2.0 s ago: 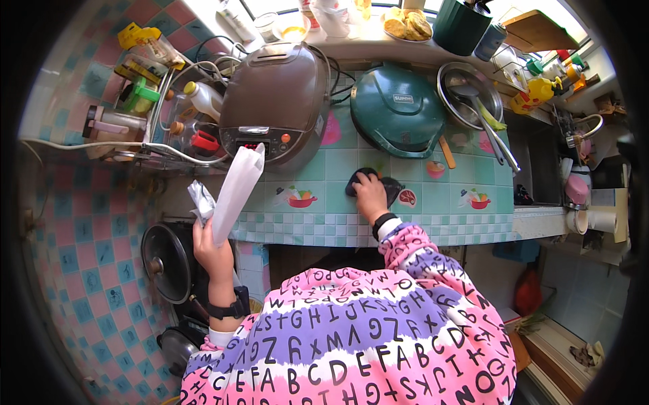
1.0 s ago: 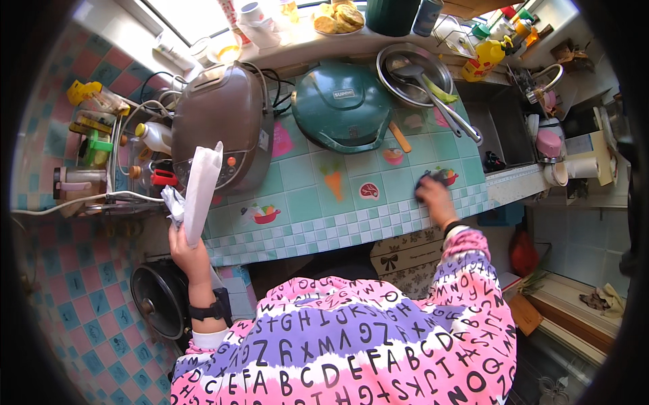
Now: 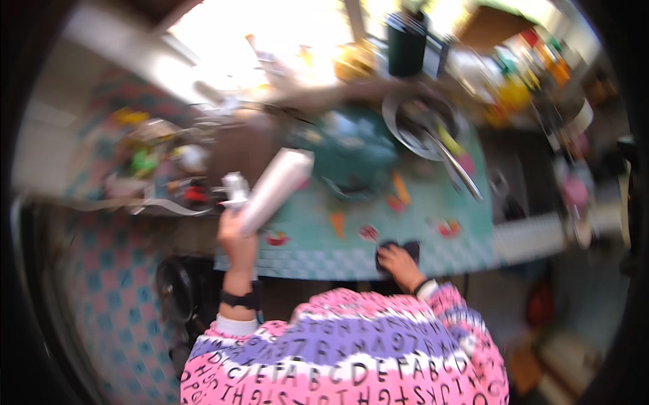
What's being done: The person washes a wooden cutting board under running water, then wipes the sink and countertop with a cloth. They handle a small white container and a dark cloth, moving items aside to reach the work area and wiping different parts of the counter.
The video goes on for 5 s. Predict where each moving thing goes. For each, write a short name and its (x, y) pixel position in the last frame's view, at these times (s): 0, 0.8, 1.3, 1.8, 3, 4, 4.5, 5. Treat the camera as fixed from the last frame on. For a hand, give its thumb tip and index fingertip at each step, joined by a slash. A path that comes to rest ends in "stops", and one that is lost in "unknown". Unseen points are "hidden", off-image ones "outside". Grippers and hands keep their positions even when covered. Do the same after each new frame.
dark wiping cloth: (400, 254) (381, 216) hidden hidden (353, 262) (424, 261) (421, 261) (413, 261)
right hand: (392, 265)/(385, 259) (379, 231)/(378, 222) (372, 227)/(369, 219) (376, 227)/(371, 222) (347, 282)/(345, 275) (403, 267)/(406, 260) (400, 267)/(404, 260) (393, 266)/(395, 260)

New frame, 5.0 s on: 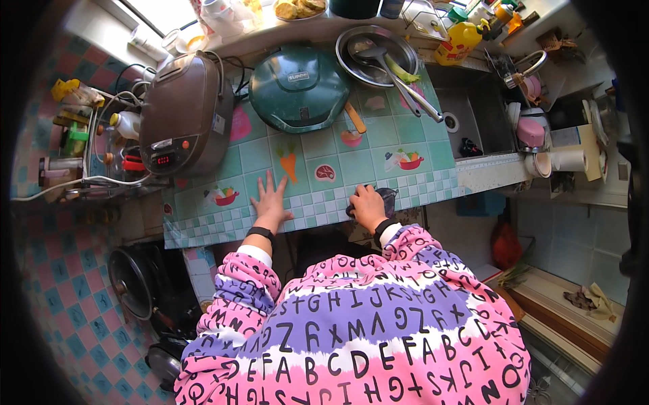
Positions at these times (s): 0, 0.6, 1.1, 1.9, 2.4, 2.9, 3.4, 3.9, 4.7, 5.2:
dark wiping cloth: (376, 201) (331, 179) (449, 169) (409, 135) (407, 141) (346, 123) (352, 121) (267, 75) (270, 103) (385, 121)
green electric griddle: (298, 88) (298, 88) (298, 88) (299, 90) (286, 130) (276, 160) (262, 180) stops
wooden spatula: (355, 117) (355, 117) (355, 117) (355, 117) (328, 182) (292, 226) (268, 254) stops
left hand: (289, 219)/(285, 177) (288, 221)/(284, 179) (287, 222)/(283, 179) (299, 133)/(277, 128) (265, 185)/(255, 169) (237, 212)/(233, 190) (218, 228)/(206, 208) (197, 222)/(191, 208) (201, 163)/(201, 149) (249, 115)/(253, 105)
right hand: (356, 210)/(357, 203) (321, 206)/(322, 201) (427, 172)/(432, 163) (404, 141)/(409, 128) (396, 158)/(400, 143) (356, 145)/(348, 135) (359, 137)/(350, 130) (271, 87)/(263, 73) (278, 113)/(269, 109) (375, 131)/(375, 120)

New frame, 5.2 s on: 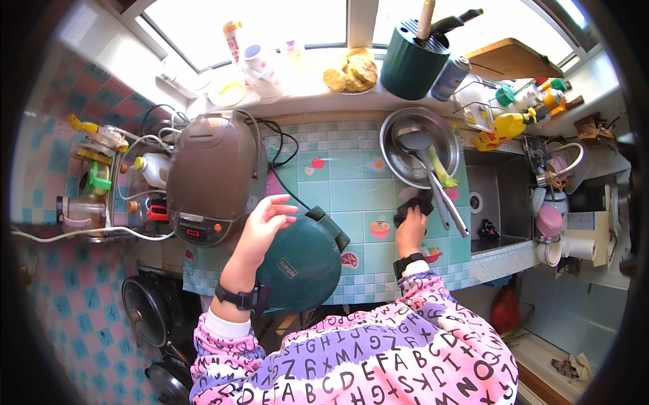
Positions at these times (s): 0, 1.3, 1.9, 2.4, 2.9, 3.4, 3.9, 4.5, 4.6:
dark wiping cloth: (414, 209) (446, 216) (332, 168) (447, 179) (476, 247) (384, 229) (329, 158) (287, 157) (286, 155)
steel bowl with utensils and leek: (420, 147) (397, 155) (296, 175) (358, 167) (419, 163) stops
left hand: (286, 214)/(290, 198) (351, 182)/(353, 176) (259, 228)/(259, 212) (318, 208)/(321, 201) (395, 188)/(389, 175) (368, 178)/(343, 174) (224, 234)/(198, 211) (198, 240)/(181, 238) (198, 239)/(180, 238)
right hand: (403, 217)/(404, 206) (454, 236)/(453, 229) (342, 200)/(332, 189) (440, 200)/(441, 188) (472, 259)/(475, 250) (394, 243)/(387, 233) (338, 178)/(326, 160) (295, 160)/(287, 151) (293, 161)/(285, 152)

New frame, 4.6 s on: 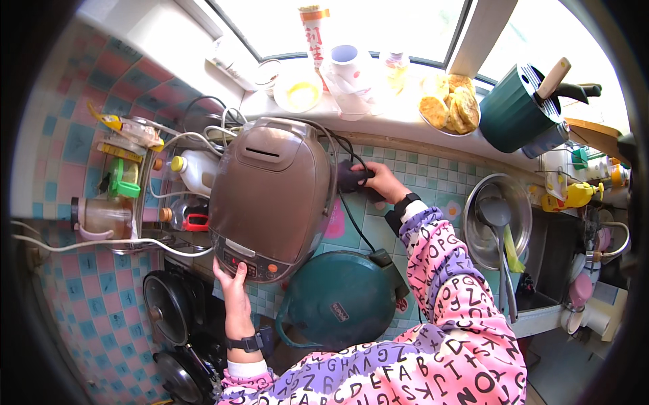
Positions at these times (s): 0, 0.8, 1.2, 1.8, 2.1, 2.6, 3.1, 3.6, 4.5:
dark wiping cloth: (354, 177) (348, 177) (345, 177) (355, 168) (402, 170) (374, 164) (378, 185) (357, 226) (406, 232)
right hand: (361, 186)/(352, 172) (333, 166)/(329, 160) (348, 174)/(345, 170) (358, 178)/(352, 163) (410, 179)/(406, 169) (381, 183)/(374, 165) (382, 196)/(376, 183) (357, 230)/(346, 232) (409, 243)/(401, 229)

